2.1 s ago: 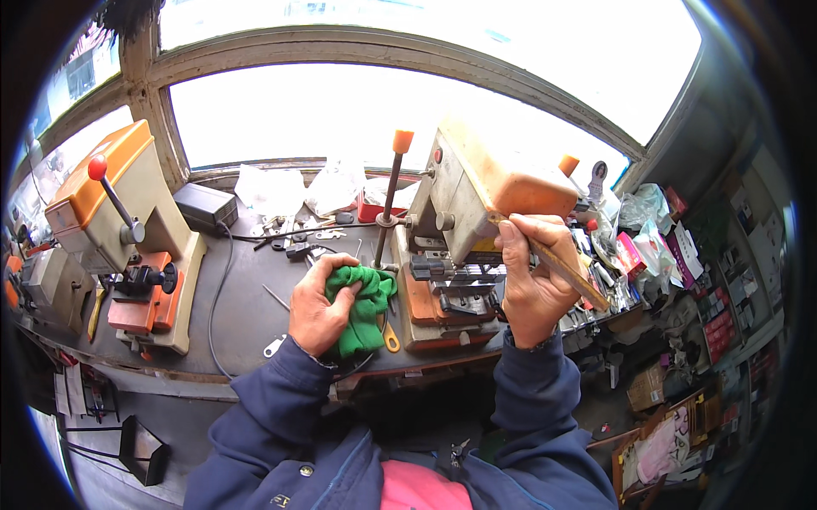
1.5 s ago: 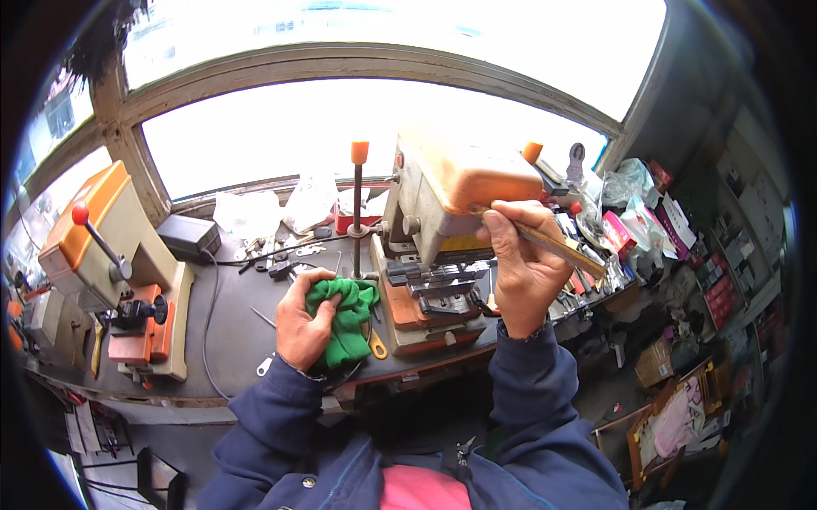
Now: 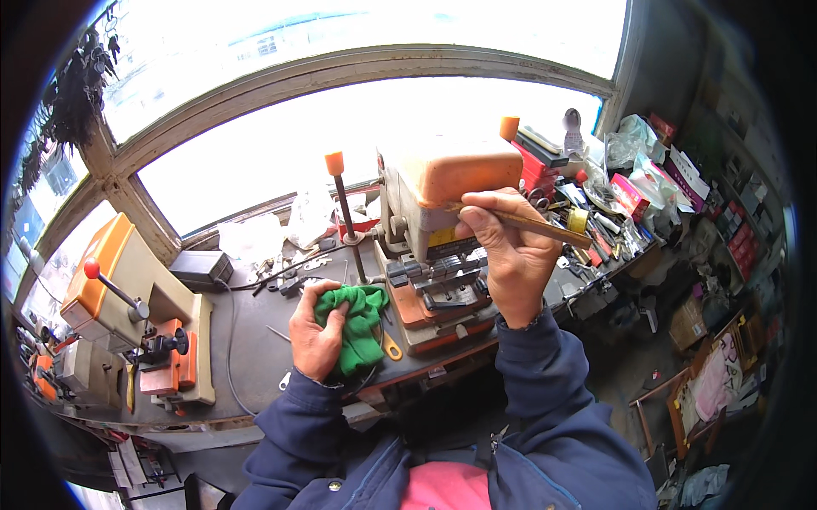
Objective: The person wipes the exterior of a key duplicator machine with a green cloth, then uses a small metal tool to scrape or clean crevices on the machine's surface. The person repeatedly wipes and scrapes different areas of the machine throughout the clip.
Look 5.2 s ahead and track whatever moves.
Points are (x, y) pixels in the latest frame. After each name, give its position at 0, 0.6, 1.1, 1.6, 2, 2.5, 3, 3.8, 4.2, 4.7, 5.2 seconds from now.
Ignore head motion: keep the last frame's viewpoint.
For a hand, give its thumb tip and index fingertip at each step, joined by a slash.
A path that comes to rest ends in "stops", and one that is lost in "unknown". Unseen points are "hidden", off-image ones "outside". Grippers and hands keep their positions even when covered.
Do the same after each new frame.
green cloth: (359, 325) (357, 325) (358, 325) (358, 324) (358, 324) (359, 324) (357, 324) (358, 325) (358, 324) (359, 324) (337, 304)
thin flat brass-colored scraping tool: (526, 223) (521, 233) (521, 236) (524, 232) (522, 226) (524, 227) (518, 227) (517, 229) (525, 230) (522, 230) (548, 273)
left hand: (342, 307)/(337, 289) (343, 306)/(338, 289) (343, 306)/(338, 288) (342, 307)/(337, 289) (342, 307)/(337, 289) (341, 305)/(336, 287) (342, 306)/(336, 288) (341, 305)/(336, 288) (340, 305)/(335, 288) (341, 305)/(335, 289) (321, 286)/(300, 263)
right hand: (468, 213)/(470, 197) (460, 216)/(463, 200) (464, 215)/(469, 202) (467, 218)/(472, 203) (467, 214)/(471, 199) (468, 211)/(472, 196) (459, 211)/(460, 197) (465, 213)/(467, 200) (471, 211)/(475, 199) (469, 211)/(473, 198) (503, 255)/(506, 243)

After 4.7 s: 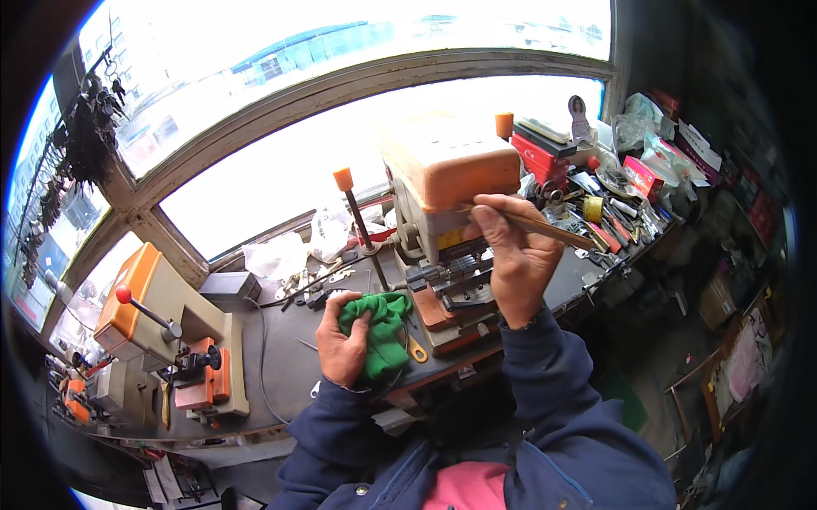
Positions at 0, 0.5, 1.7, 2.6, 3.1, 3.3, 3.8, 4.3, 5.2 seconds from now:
green cloth: (384, 330) (359, 312) (401, 234) (429, 245) (467, 243) (433, 246) (453, 252) (477, 241) (442, 252)
thin flat brass-colored scraping tool: (527, 224) (559, 264) (557, 299) (557, 306) (589, 324) (584, 322) (597, 337) (595, 340) (618, 371)
left hand: (366, 314)/(359, 298) (343, 296)/(321, 276) (418, 215)/(398, 154) (455, 197)/(489, 134) (480, 193)/(498, 135) (450, 198)/(462, 135) (452, 188)/(457, 130) (480, 172)/(499, 120) (418, 178)/(373, 133)
right hand: (474, 211)/(476, 198) (513, 251)/(514, 239) (529, 290)/(527, 283) (522, 298)/(520, 288) (559, 314)/(557, 305) (555, 314)/(553, 306) (568, 326)/(566, 320) (570, 329)/(568, 323) (595, 360)/(594, 355)

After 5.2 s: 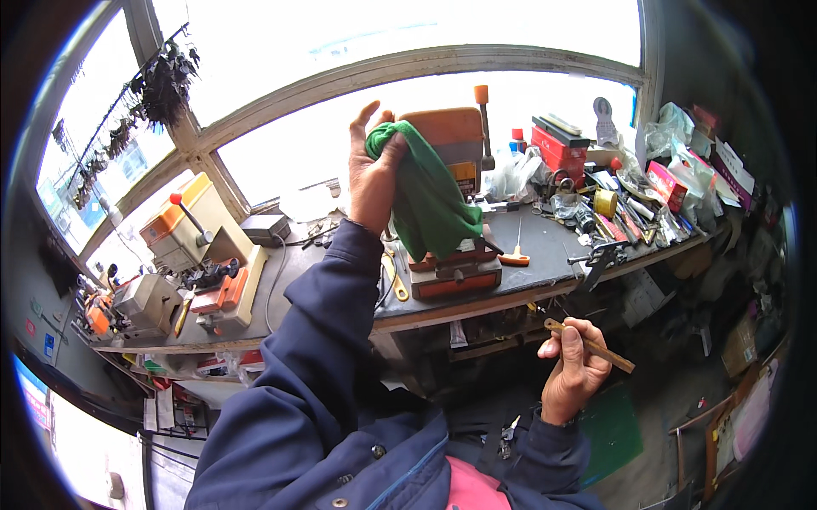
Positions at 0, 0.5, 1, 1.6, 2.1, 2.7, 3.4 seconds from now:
green cloth: (426, 198) (417, 205) (414, 196) (429, 199) (406, 237) (450, 135) (447, 150)
thin flat brass-colored scraping tool: (590, 346) (588, 342) (573, 326) (561, 253) (504, 124) (561, 163) (556, 191)
left hand: (408, 134)/(379, 100) (385, 136)/(385, 110) (389, 134)/(386, 133) (403, 150)/(393, 141) (390, 185)/(386, 177) (422, 88)/(417, 74) (403, 99)/(406, 83)
right hand: (565, 326)/(565, 322) (565, 326)/(565, 321) (551, 311)/(550, 306) (527, 240)/(521, 228) (467, 135)/(467, 122) (528, 159)/(528, 151) (524, 184)/(524, 177)

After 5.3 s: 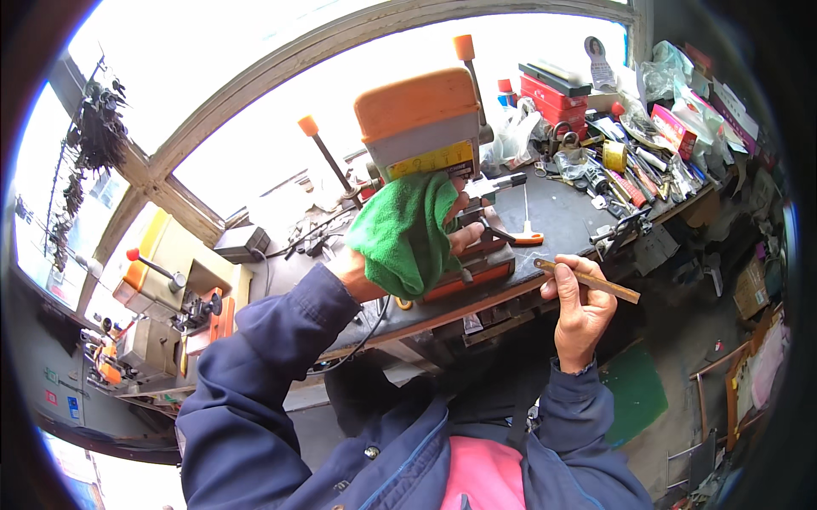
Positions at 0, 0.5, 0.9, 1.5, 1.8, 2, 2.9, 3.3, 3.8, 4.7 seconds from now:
green cloth: (403, 229) (399, 231) (456, 205) (460, 213) (397, 251) (378, 274) (398, 238) (390, 244) (410, 241) (334, 279)
thin flat brass-colored scraping tool: (587, 279) (597, 282) (592, 285) (590, 293) (586, 293) (583, 293) (587, 298) (578, 298) (575, 299) (528, 287)
left hand: (447, 239)/(467, 201) (458, 234)/(462, 195) (499, 216)/(506, 175) (506, 220)/(500, 184) (455, 251)/(438, 204) (371, 250)/(377, 219) (372, 188)/(340, 158) (375, 190)/(352, 190) (410, 183)/(379, 169) (267, 220)/(299, 222)
right hand: (560, 265)/(558, 257) (571, 267)/(569, 260) (566, 270)/(564, 262) (565, 279)/(561, 271) (561, 281)/(559, 273) (557, 281)/(555, 273) (561, 286)/(558, 278) (551, 287)/(548, 279) (548, 288)/(546, 279) (511, 279)/(485, 296)

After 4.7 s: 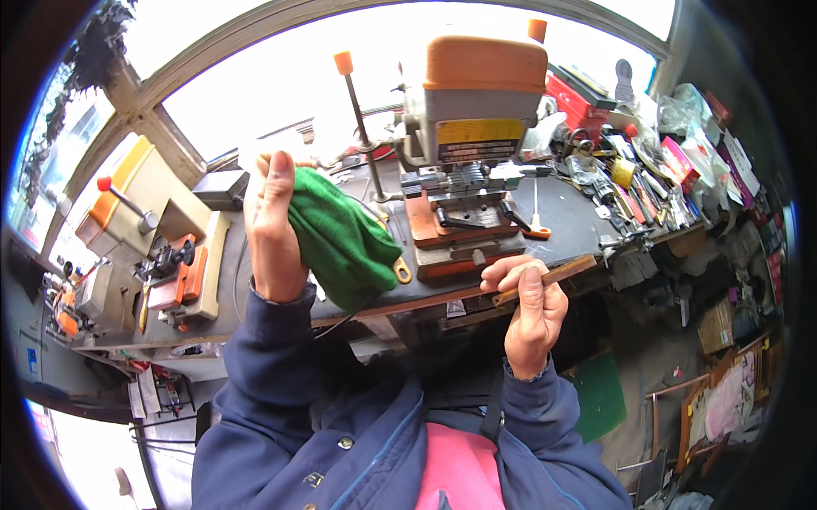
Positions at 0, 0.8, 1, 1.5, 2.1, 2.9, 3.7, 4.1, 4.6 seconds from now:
green cloth: (340, 238) (488, 366) (491, 377) (454, 388) (445, 352) (498, 365) (370, 263) (446, 141) (409, 154)
thin flat brass-colored scraping tool: (546, 279) (574, 322) (567, 311) (514, 329) (538, 332) (562, 334) (505, 351) (522, 347) (519, 340)
left hand: (275, 157)/(308, 168) (450, 338)/(460, 323) (460, 389)/(483, 360) (427, 362)/(466, 359) (421, 353)/(456, 345) (405, 362)/(411, 360) (378, 285)/(350, 238) (496, 148)/(399, 95) (447, 131)/(406, 95)
right hand: (532, 268)/(499, 281) (547, 320)/(530, 328) (552, 307)/(533, 311) (485, 325)/(487, 300) (464, 369)/(469, 350) (532, 350)/(529, 338) (479, 344)/(464, 341) (494, 340)/(480, 341) (493, 336)/(478, 337)

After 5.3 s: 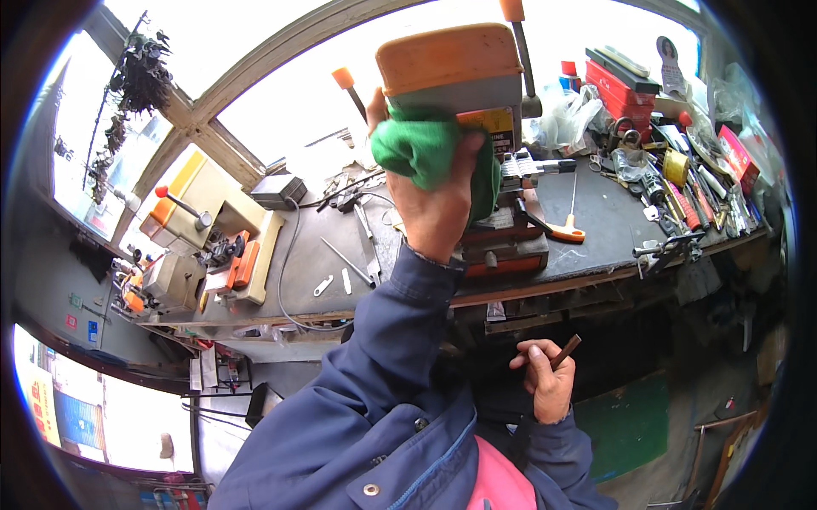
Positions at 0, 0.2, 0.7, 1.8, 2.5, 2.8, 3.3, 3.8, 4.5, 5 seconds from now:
green cloth: (428, 153) (427, 157) (416, 157) (353, 211) (419, 163) (537, 157) (519, 237) (476, 226) (434, 305) (439, 296)
thin flat brass-colored scraping tool: (558, 360) (574, 362) (579, 362) (572, 366) (550, 365) (558, 365) (565, 371) (567, 360) (488, 148) (385, 76)
left hand: (481, 140)/(416, 93) (475, 140)/(385, 88) (463, 137)/(378, 96) (382, 187)/(330, 170) (449, 155)/(393, 125) (520, 140)/(520, 124) (508, 218)/(507, 206) (459, 225)/(451, 208) (437, 307)/(426, 281) (438, 307)/(425, 282)
right hand: (534, 347)/(521, 346) (548, 348)/(535, 347) (554, 349)/(541, 349) (550, 353)/(534, 351) (533, 352)/(504, 348) (542, 353)/(514, 347) (553, 357)/(525, 352) (579, 338)/(536, 341) (458, 143)/(462, 107) (387, 94)/(373, 82)

